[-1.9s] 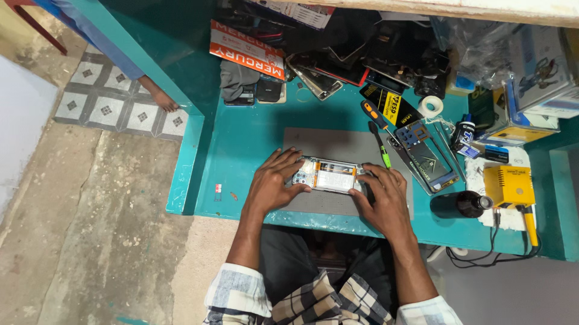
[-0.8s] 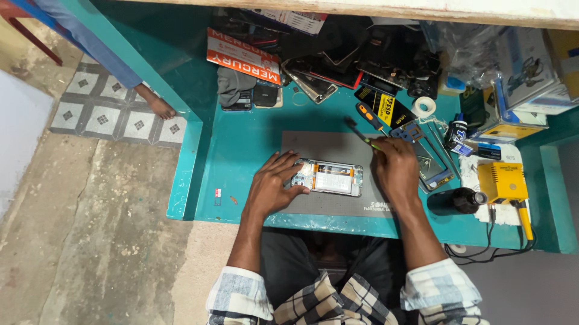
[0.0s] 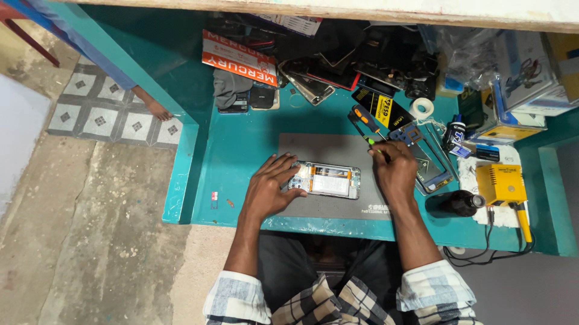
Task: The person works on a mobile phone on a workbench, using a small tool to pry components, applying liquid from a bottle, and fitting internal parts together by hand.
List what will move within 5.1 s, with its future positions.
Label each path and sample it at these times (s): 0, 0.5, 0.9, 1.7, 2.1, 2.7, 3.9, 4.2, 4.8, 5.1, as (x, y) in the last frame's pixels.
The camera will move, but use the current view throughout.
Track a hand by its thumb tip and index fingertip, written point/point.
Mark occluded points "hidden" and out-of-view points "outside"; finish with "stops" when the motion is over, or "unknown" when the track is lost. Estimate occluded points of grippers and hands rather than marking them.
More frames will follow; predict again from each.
dark brown bottle: (460, 203) (460, 203) (460, 203) (460, 203) (460, 203) (388, 175) (380, 163) stops
right hand: (372, 152)/(375, 145) (380, 150)/(379, 146) (381, 148)/(381, 145) (403, 210)/(430, 208) (425, 207)/(474, 198) (366, 181)/(393, 156) (359, 172)/(385, 148) stops

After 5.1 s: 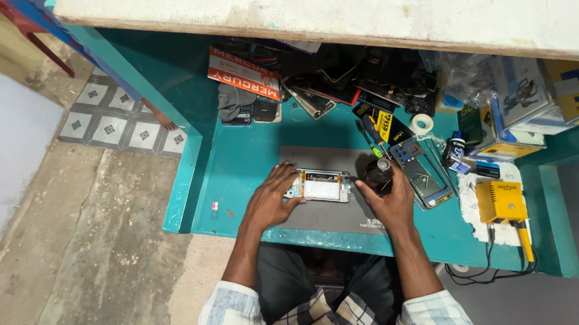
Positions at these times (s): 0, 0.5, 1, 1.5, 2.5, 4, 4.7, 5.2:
smartphone with exposed back: (317, 185) (316, 185) (317, 185) (319, 187) (320, 186) (321, 185) (326, 168) (309, 185)
dark brown bottle: (378, 175) (378, 176) (379, 176) (379, 176) (384, 176) (471, 224) stops
left hand: (308, 203)/(298, 171) (305, 203)/(298, 172) (308, 202)/(298, 172) (308, 206)/(301, 174) (303, 203)/(299, 172) (301, 200)/(299, 170) (306, 164)/(305, 144) (298, 157)/(312, 162)
right hand: (358, 184)/(384, 162) (358, 184)/(385, 162) (358, 185)/(385, 163) (357, 184)/(384, 162) (362, 181)/(390, 161) (325, 209)/(331, 168) (342, 172)/(325, 161) (338, 174)/(328, 173)

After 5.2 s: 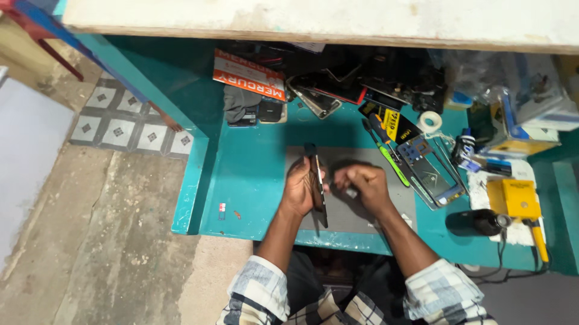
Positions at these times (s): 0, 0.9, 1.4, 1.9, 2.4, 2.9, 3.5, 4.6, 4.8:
smartphone with exposed back: (316, 184) (331, 194) stops
left hand: (304, 156)/(318, 161) (329, 166)/(341, 169) stops
right hand: (344, 172)/(335, 171) (348, 184)/(334, 152) stops

